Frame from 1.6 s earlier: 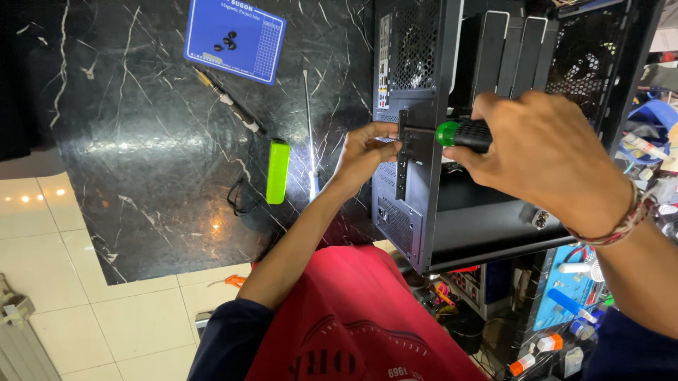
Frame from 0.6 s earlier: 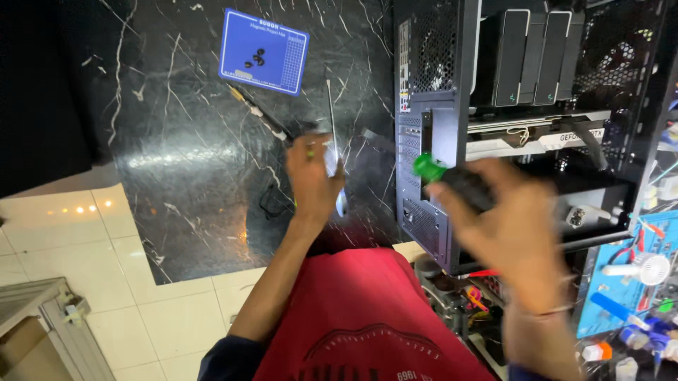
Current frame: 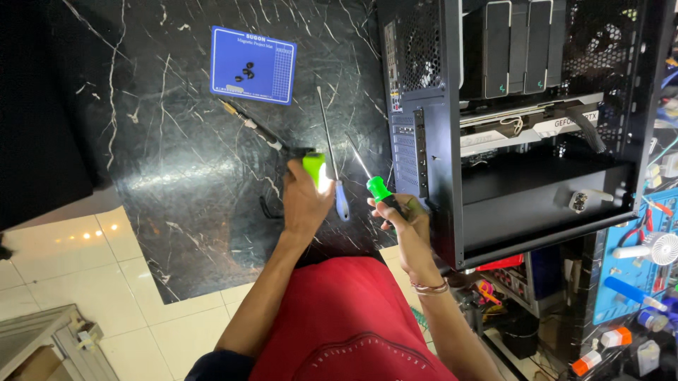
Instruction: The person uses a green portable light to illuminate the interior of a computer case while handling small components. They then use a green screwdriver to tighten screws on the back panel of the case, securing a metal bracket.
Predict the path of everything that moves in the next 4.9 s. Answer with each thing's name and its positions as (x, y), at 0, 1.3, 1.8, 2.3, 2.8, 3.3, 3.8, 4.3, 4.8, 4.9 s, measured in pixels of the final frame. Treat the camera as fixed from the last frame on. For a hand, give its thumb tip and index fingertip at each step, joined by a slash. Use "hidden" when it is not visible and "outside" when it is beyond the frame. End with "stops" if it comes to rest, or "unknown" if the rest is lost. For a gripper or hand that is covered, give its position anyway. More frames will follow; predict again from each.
lime green portable light: (315, 169) (392, 142) (386, 160) (379, 161) (385, 159) (387, 160) (403, 186) (401, 191) stops
green and black handled screwdriver: (378, 189) (389, 217) (396, 232) (530, 207) (501, 144) (520, 151) (492, 162) (499, 168) stops
left hand: (331, 183)/(302, 167) (415, 151)/(393, 112) (408, 167)/(389, 138) (410, 160)/(378, 144) (416, 161)/(380, 144) (427, 162)/(379, 147) (429, 191)/(393, 160) (429, 191)/(401, 167) (430, 182)/(400, 167) (424, 179)/(397, 166)
right hand: (376, 203)/(383, 201) (386, 238)/(388, 222) (382, 236)/(381, 243) (482, 219)/(502, 222) (470, 151)/(488, 121) (478, 149)/(503, 154) (471, 175)/(478, 175) (473, 186)/(481, 183) stops

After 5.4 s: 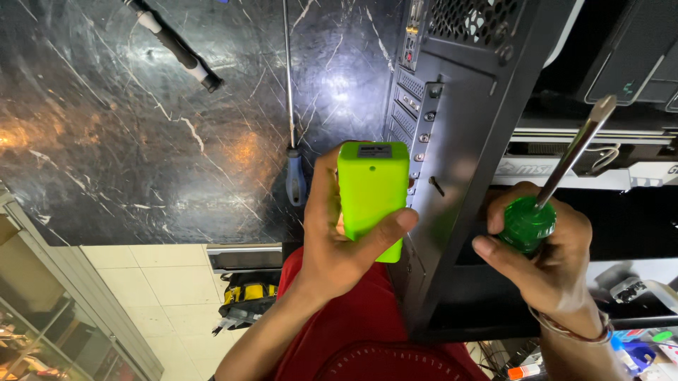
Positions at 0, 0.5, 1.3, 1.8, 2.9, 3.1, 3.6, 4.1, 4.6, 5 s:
lime green portable light: (374, 198) (395, 202) (392, 210) (391, 219) (217, 200) (191, 191) (131, 193) (161, 288) outside outside
green and black handled screwdriver: (530, 219) (533, 217) (533, 218) (527, 221) (329, 245) (318, 245) (309, 247) (313, 300) (375, 366) outside
left hand: (412, 217)/(372, 157) (392, 196)/(376, 134) (388, 222)/(352, 168) (391, 242)/(344, 179) (245, 217)/(207, 158) (222, 207)/(175, 146) (167, 203)/(119, 152) (213, 288)/(155, 268) outside/(283, 380) outside
right hand: (477, 239)/(494, 236) (479, 237)/(495, 233) (482, 238)/(497, 235) (485, 240)/(490, 233) (306, 253)/(308, 254) (298, 249)/(296, 249) (285, 253)/(287, 264) (306, 311)/(299, 291) outside/(376, 353) outside

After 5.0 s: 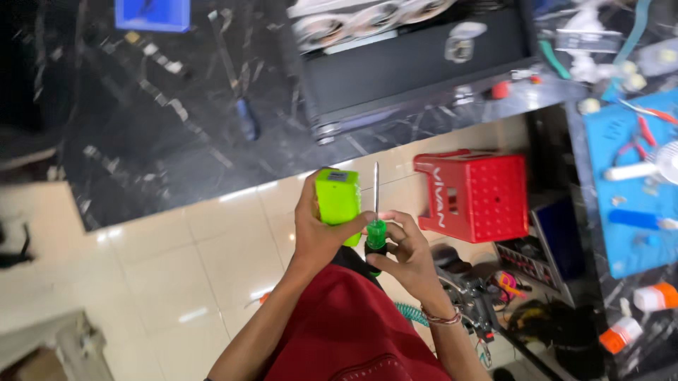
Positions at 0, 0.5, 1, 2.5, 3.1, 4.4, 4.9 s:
lime green portable light: (339, 203) (412, 120) (417, 64) (320, 71) (123, 76) (146, 88) (184, 68)
green and black handled screwdriver: (376, 230) (437, 144) (413, 60) (315, 58) (133, 37) (146, 62) (219, 84)
small metal screw: hidden hidden hidden hidden (180, 11) (151, 19) (205, 29)
left hand: (376, 218)/(339, 176) (447, 138)/(415, 95) (455, 76)/(426, 46) (349, 84)/(337, 47) (119, 95)/(137, 67) (141, 103)/(169, 71) (192, 81)/(203, 49)
right hand: (365, 261)/(380, 214) (411, 177)/(437, 140) (464, 88)/(466, 75) (366, 30)/(361, 22) (183, 6)/(182, 10) (202, 51)/(202, 55) (217, 122)/(221, 106)

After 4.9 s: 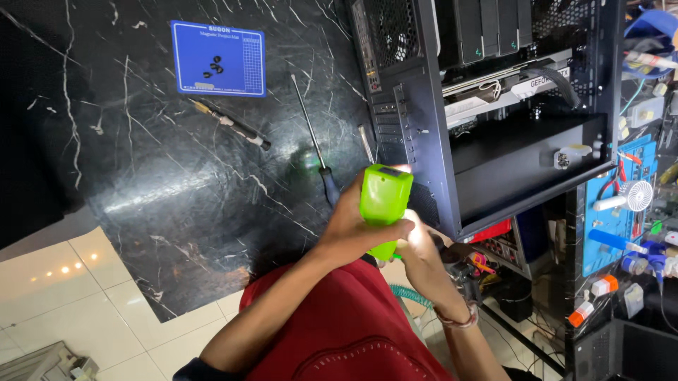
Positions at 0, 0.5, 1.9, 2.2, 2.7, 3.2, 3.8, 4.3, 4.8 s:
lime green portable light: (385, 203) (351, 169) (378, 159) stops
green and black handled screwdriver: (379, 190) (470, 189) (446, 160) (448, 151) (448, 131) (450, 116) (452, 130) (449, 124) (446, 120)
small metal screw: (360, 127) (415, 138) (411, 121) (409, 120) stops
left hand: (413, 230)/(399, 180) (378, 182)/(357, 143) (400, 170)/(377, 133) (401, 166)/(378, 136) stops
right hand: (390, 239)/(381, 213) (481, 228)/(497, 201) (444, 196)/(474, 169) (453, 191)/(466, 148) (463, 170)/(475, 133) (464, 130)/(513, 126) (470, 176)/(484, 112) (475, 153)/(482, 111) (452, 112)/(514, 147)

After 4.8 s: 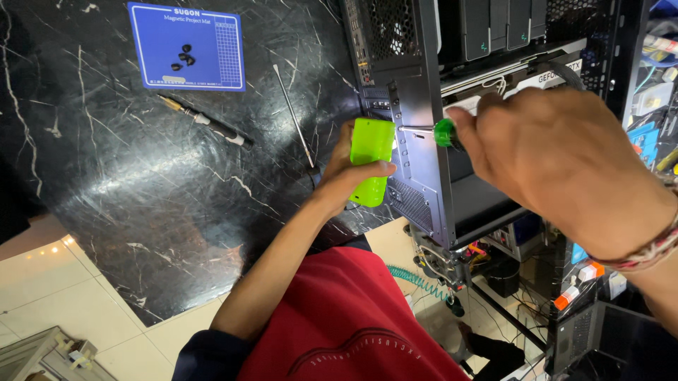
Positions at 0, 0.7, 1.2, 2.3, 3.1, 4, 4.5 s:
right hand: (454, 123)/(522, 168) (448, 139)/(526, 167) (446, 187)/(503, 92) (440, 165)/(506, 138) (452, 145)/(535, 183) (459, 175)/(495, 146) (447, 161)/(504, 153)

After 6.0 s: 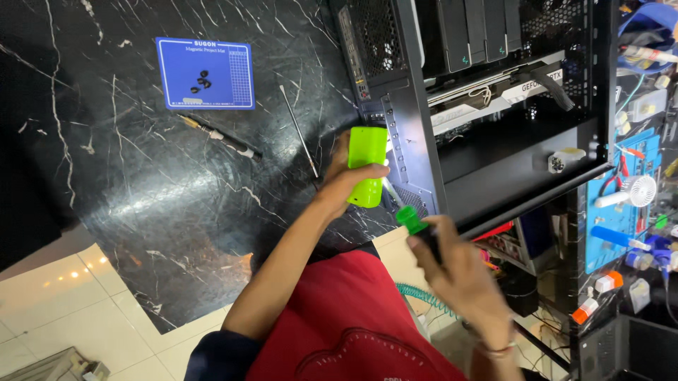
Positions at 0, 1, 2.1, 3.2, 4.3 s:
lime green portable light: (367, 165) (363, 172) (392, 195) (530, 181) (577, 45)
green and black handled screwdriver: (409, 218) (348, 170) hidden (354, 159) (354, 159)
left hand: (387, 173)/(372, 142) (383, 183)/(355, 133) (415, 205)/(380, 144) (553, 198)/(516, 148) (552, 93)/(554, 27)
right hand: (410, 244)/(419, 233) (348, 178)/(370, 149) (425, 192)/(412, 165) (521, 223)/(525, 167) (571, 79)/(594, 30)

